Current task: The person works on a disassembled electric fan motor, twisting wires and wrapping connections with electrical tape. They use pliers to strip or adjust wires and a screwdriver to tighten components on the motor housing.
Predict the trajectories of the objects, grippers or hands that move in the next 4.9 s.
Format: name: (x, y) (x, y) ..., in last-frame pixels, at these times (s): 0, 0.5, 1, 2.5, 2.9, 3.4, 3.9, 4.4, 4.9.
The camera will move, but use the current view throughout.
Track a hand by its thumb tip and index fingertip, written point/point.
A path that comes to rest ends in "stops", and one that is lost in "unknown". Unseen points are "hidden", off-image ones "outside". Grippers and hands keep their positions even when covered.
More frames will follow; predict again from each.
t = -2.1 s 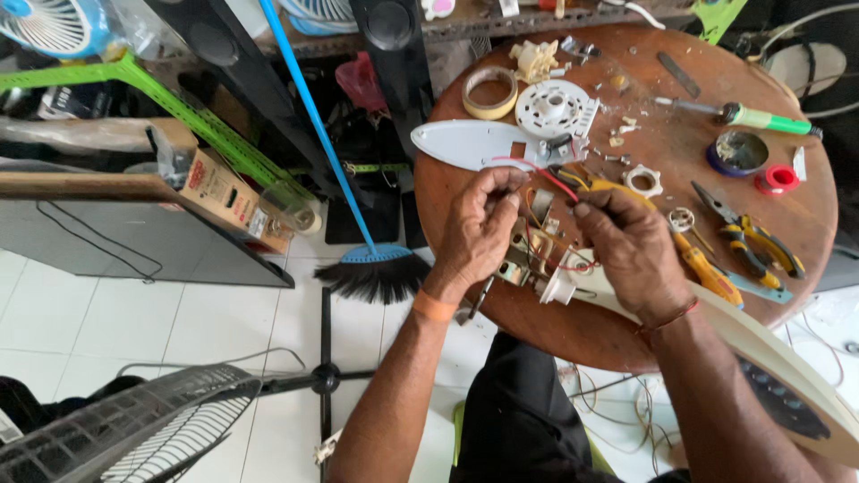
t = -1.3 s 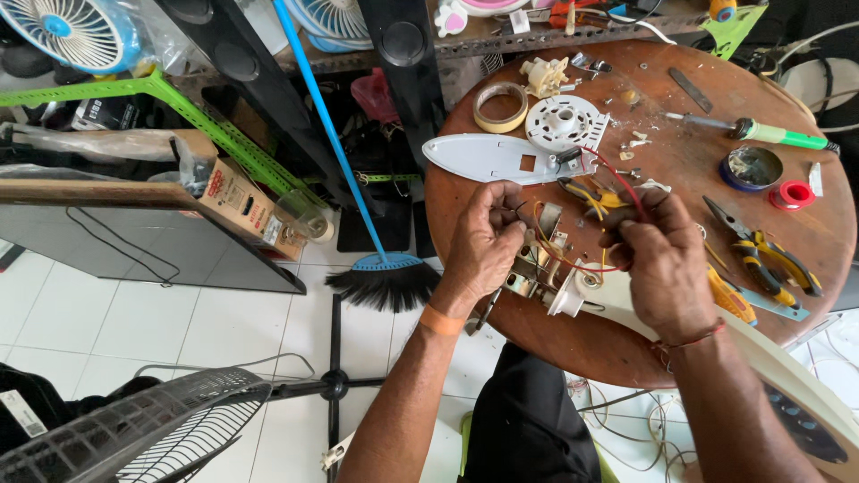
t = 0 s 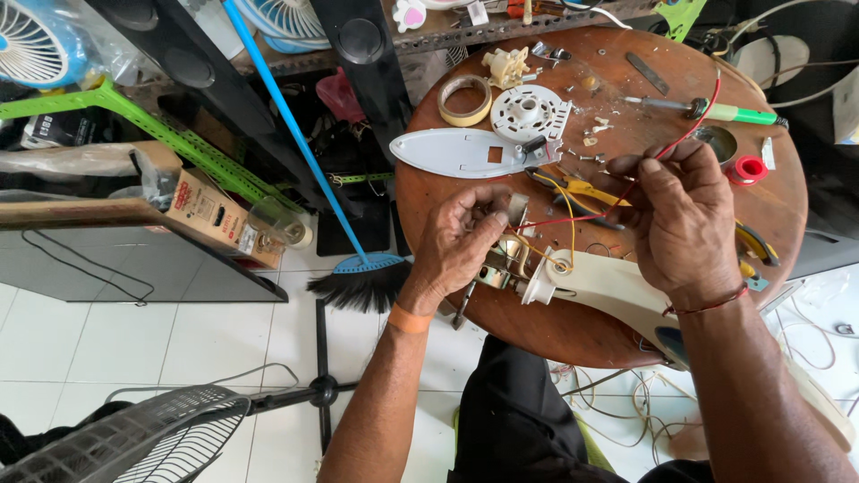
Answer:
red wire: (647, 164) (563, 199) (516, 210) (508, 255) (505, 259) (506, 256) (518, 304) (499, 312) (507, 315)
left hand: (503, 215)/(512, 196) (481, 211)/(470, 175) (495, 214)/(476, 168) (501, 207)/(502, 201) (505, 213)/(502, 203) (503, 210)/(500, 203) (508, 219)/(513, 216) (498, 228)/(498, 240) (505, 225)/(501, 238)
right hand: (649, 161)/(659, 162) (576, 217)/(567, 212) (503, 225)/(505, 216) (534, 220)/(527, 230) (532, 216)/(524, 232) (529, 221)/(527, 232) (531, 221)/(526, 202) (509, 208)/(492, 214) (505, 236)/(486, 214)

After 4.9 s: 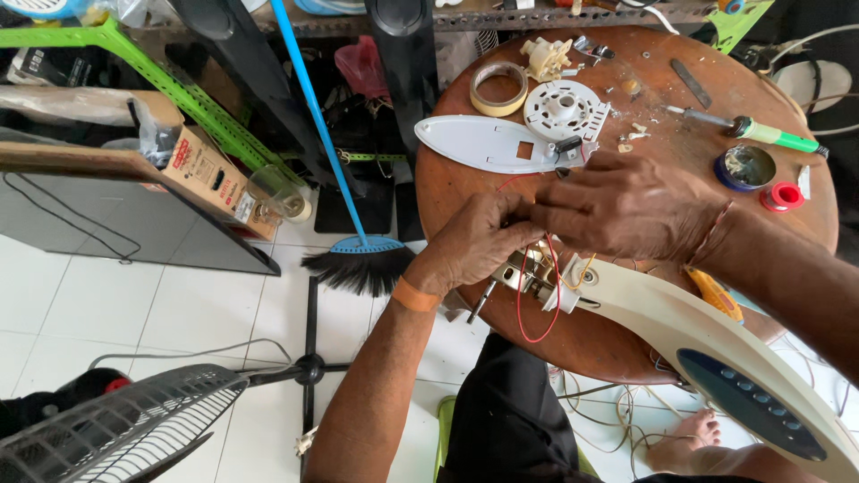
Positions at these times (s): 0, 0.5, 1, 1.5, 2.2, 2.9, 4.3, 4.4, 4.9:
red wire: (538, 322) (540, 325) (553, 326) (568, 317) (546, 311) (535, 310) stops
left hand: (544, 227)/(538, 240) (543, 234)/(539, 228) (555, 239)/(550, 236) (562, 239)/(556, 225) (559, 232)/(559, 224) (551, 231)/(558, 231) (558, 236)/(558, 224) stops
right hand: (545, 239)/(529, 214) (539, 232)/(559, 226) (541, 228)/(560, 230) (552, 228)/(562, 217) (566, 222)/(565, 208) (569, 237)/(559, 215) (566, 232)/(556, 226) (567, 229)/(567, 255) (560, 225)/(568, 217)

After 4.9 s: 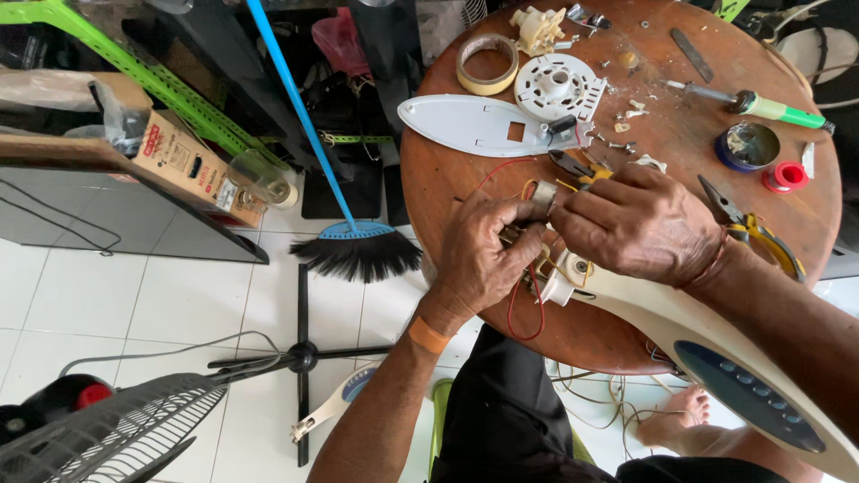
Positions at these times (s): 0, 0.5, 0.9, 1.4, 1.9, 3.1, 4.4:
red wire: (525, 318) (527, 318) (528, 318) (536, 323) (536, 328) (519, 320) (541, 308)
yellow wire: (590, 265) (590, 265) (590, 265) hidden hidden hidden (561, 213)
left hand: (550, 228)/(550, 215) (553, 227)/(551, 216) (556, 229)/(553, 219) (557, 230)/(556, 218) (556, 228)/(554, 218) (546, 224)/(553, 214) (512, 195)/(528, 178)
right hand: (553, 220)/(562, 210) (557, 230)/(561, 220) (558, 220)/(554, 241) (558, 234)/(576, 237) (559, 229)/(569, 227) (561, 226)/(555, 241) (571, 221)/(562, 217)

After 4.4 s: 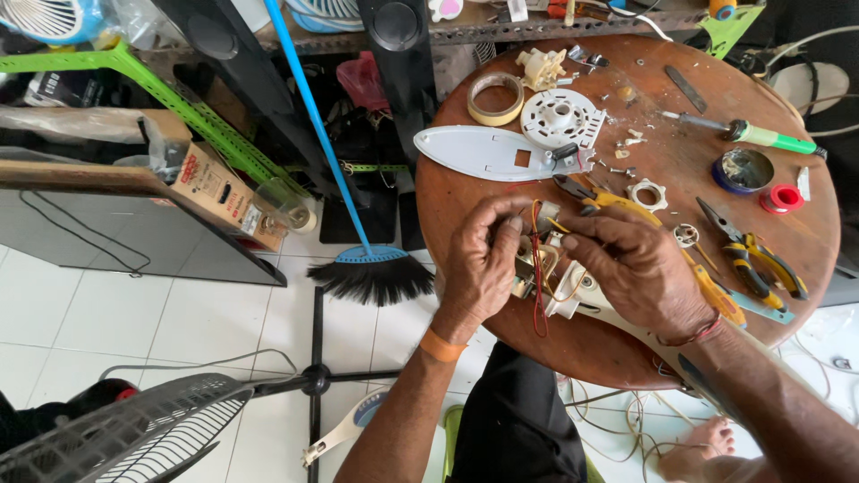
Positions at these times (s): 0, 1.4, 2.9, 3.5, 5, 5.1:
yellow wire: (558, 228) (559, 240) (533, 242) (531, 253) (542, 268) (543, 268)
left hand: (513, 211)/(527, 196) (513, 231)/(528, 228) (526, 237)/(528, 227) (521, 240)/(527, 238) (538, 240)/(537, 234) (541, 241)/(540, 233)
right hand: (566, 235)/(560, 231) (577, 246)/(567, 239) (538, 255)/(542, 244) (536, 267)/(534, 248) (552, 233)/(562, 232) (549, 240)/(556, 249)

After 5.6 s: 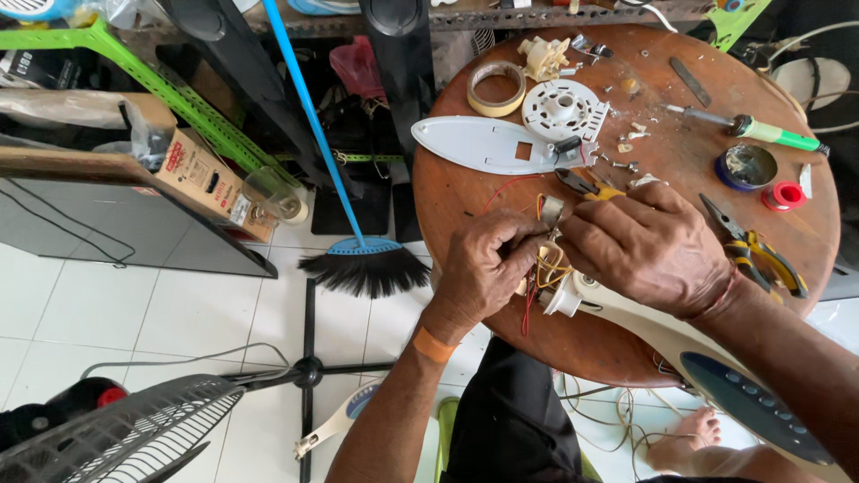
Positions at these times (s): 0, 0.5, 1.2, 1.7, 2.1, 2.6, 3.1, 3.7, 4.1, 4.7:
left hand: (547, 238)/(543, 235) (547, 238)/(552, 231) (548, 239)/(550, 237) (546, 241)/(546, 241) (550, 241)/(555, 237) (549, 238)/(552, 232) (544, 236)/(547, 237) (548, 237)/(555, 232) (553, 237)/(555, 231) (524, 257)/(511, 240)
right hand: (556, 244)/(564, 220) (558, 232)/(549, 254) (557, 243)/(564, 237) (553, 246)/(562, 232) (572, 235)/(562, 262) (560, 236)/(577, 228) (569, 233)/(566, 227) (562, 235)/(554, 263) (570, 239)/(575, 233) (554, 251)/(546, 251)

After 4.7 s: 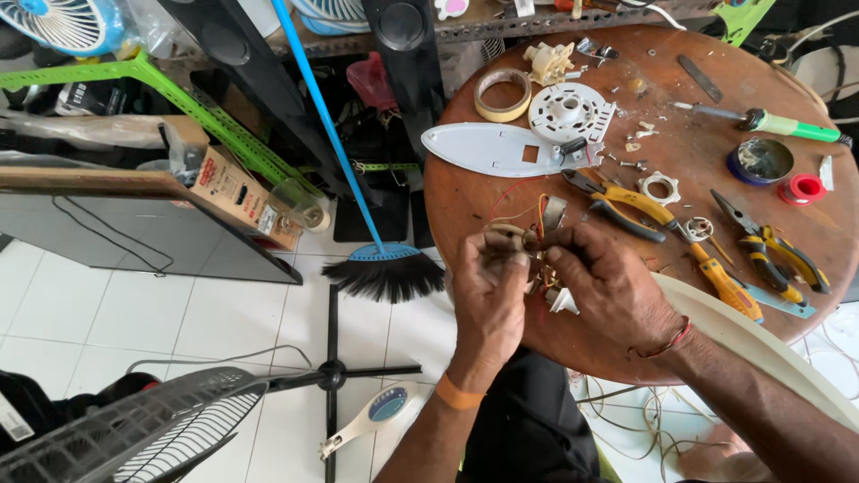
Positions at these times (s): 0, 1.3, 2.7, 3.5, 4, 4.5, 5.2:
roll of masking tape: (503, 95) (503, 95) (503, 95) (502, 96) (583, 128) (719, 395) (724, 459)
yellow wire: (540, 255) (539, 280) (523, 320) (586, 255) stops
left hand: (520, 256)/(509, 240) (546, 272)/(546, 265) (502, 264)/(502, 258) (464, 347)/(453, 320) (490, 336)/(484, 303) (660, 398)/(648, 329) (662, 475)/(663, 433)
right hand: (550, 249)/(543, 250) (553, 284)/(547, 271) (522, 253)/(517, 249) (516, 116)/(510, 116) (621, 172)/(623, 163) (777, 385)/(734, 360) (746, 463)/(752, 397)

